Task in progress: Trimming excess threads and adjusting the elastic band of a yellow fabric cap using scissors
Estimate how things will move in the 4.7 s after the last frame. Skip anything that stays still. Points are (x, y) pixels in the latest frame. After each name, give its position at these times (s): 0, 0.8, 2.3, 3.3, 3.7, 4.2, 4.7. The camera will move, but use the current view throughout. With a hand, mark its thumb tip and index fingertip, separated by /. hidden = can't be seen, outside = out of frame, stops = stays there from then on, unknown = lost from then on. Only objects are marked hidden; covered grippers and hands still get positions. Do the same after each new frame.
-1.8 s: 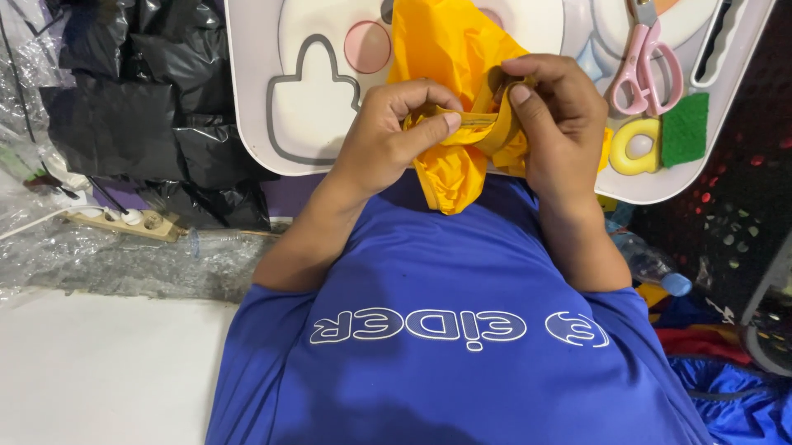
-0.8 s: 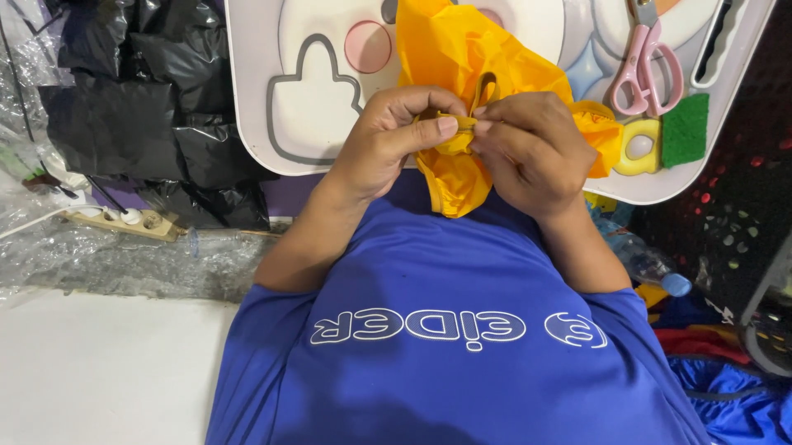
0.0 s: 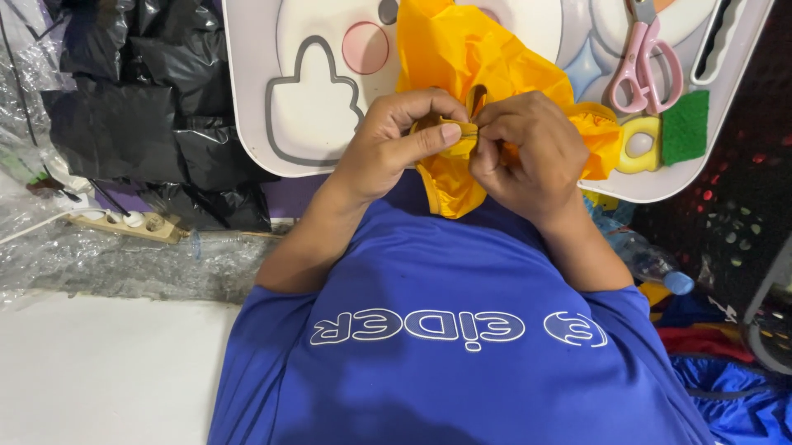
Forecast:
yellow fabric cap: (476, 84) (496, 72) (477, 108) (469, 109) (470, 107) (468, 112) (466, 112)
pink-handled scissors: (642, 43) (642, 43) (652, 36) (526, 159) (530, 156) (538, 158) (539, 154)
left hand: (456, 135)/(468, 129) (484, 152)/(476, 116) (453, 122)/(454, 107) (432, 126)/(443, 119) (433, 134)/(436, 111) (428, 130)/(439, 107) (426, 128)/(435, 113)
right hand: (481, 121)/(484, 129) (478, 122)/(495, 118) (644, 97)/(647, 81) (537, 209)/(548, 172) (538, 202)/(557, 174) (563, 203)/(567, 176) (567, 191)/(569, 180)

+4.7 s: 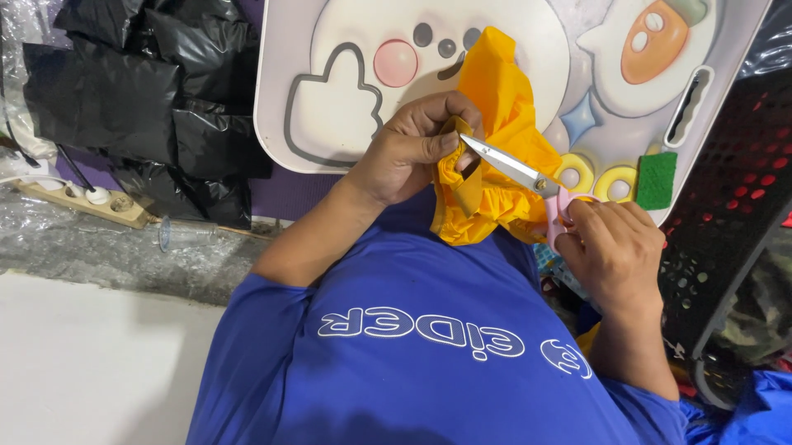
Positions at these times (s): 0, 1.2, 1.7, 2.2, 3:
yellow fabric cap: (501, 133) (510, 140) (530, 131) (515, 124) (550, 92)
pink-handled scissors: (542, 185) (616, 138) (690, 67) (688, 61) (703, 70)
left hand: (460, 142)/(472, 130) (469, 147)/(479, 133) (482, 157)/(486, 139) (464, 135)/(475, 130) (373, 52)/(370, 24)
right hand: (563, 222)/(568, 213) (617, 191)/(627, 174) (697, 94)/(718, 90) (690, 116)/(723, 95) (737, 130)/(738, 162)

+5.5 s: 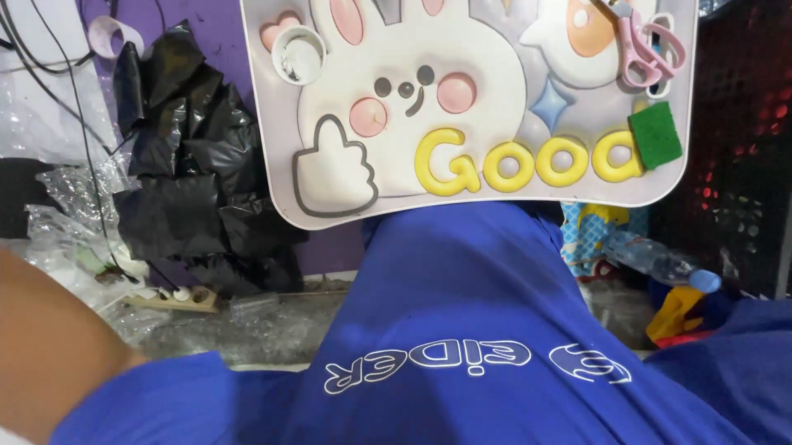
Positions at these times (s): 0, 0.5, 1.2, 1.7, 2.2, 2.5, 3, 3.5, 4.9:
yellow fabric cap: hidden (389, 84) (437, 90) (438, 85) (451, 79) (448, 70) (439, 85) (427, 89) (445, 71)
pink-handled scissors: (636, 31) (636, 31) (636, 31) (636, 31) (654, 45) (693, 63) hidden hidden hidden
left hand: (118, 180)/(154, 154) (34, 166)/(59, 139) (254, 199)/(258, 155) (404, 172)/(413, 141) (425, 142)/(440, 125) (430, 138)/(443, 117) (448, 143)/(455, 123) (428, 131)/(450, 117) (456, 141)/(461, 96)

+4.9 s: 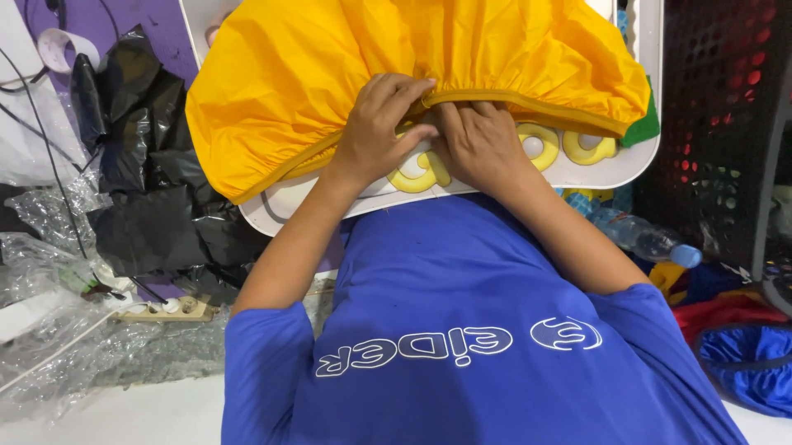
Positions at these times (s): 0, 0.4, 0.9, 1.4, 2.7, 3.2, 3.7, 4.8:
yellow fabric cap: (415, 56) (409, 57) (366, 67) (360, 73) (367, 69) (366, 73) (385, 70) (373, 66)
green scouring pad: (643, 121) (643, 121) (643, 121) (643, 121) (563, 109) (452, 85) hidden hidden
left hand: (433, 128)/(432, 81) (418, 113)/(428, 97) (391, 122)/(412, 114) (388, 140)/(410, 131) (415, 161)/(419, 139) (426, 178)/(434, 148) (422, 179)/(442, 153) (344, 152)/(356, 133)
right hand: (433, 130)/(442, 102) (479, 141)/(476, 134) (551, 97)/(563, 75) (469, 73)/(454, 29) (557, 114)/(573, 99) (476, 68)/(470, 55) unknown

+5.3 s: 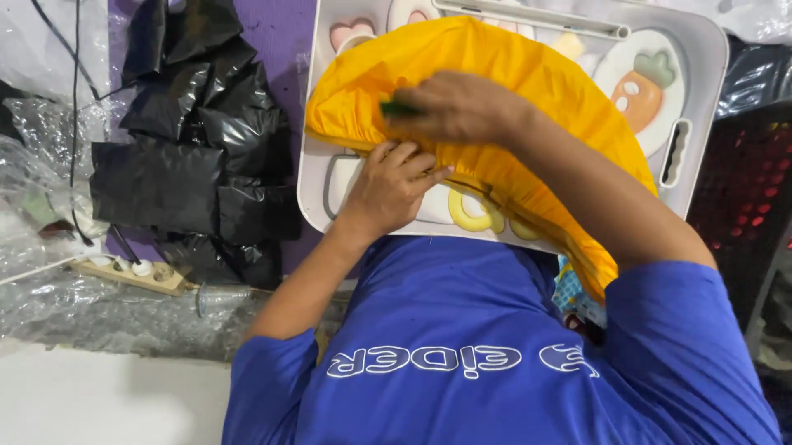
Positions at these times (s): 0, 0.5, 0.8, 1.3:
yellow fabric cap: (495, 111) (487, 123) (502, 129) (544, 118)
green scouring pad: (401, 110) (442, 54) (472, 13) (379, 125)
left hand: (425, 178)/(447, 161) (430, 178)/(447, 162) (403, 166)/(419, 154) (372, 89)/(368, 65)

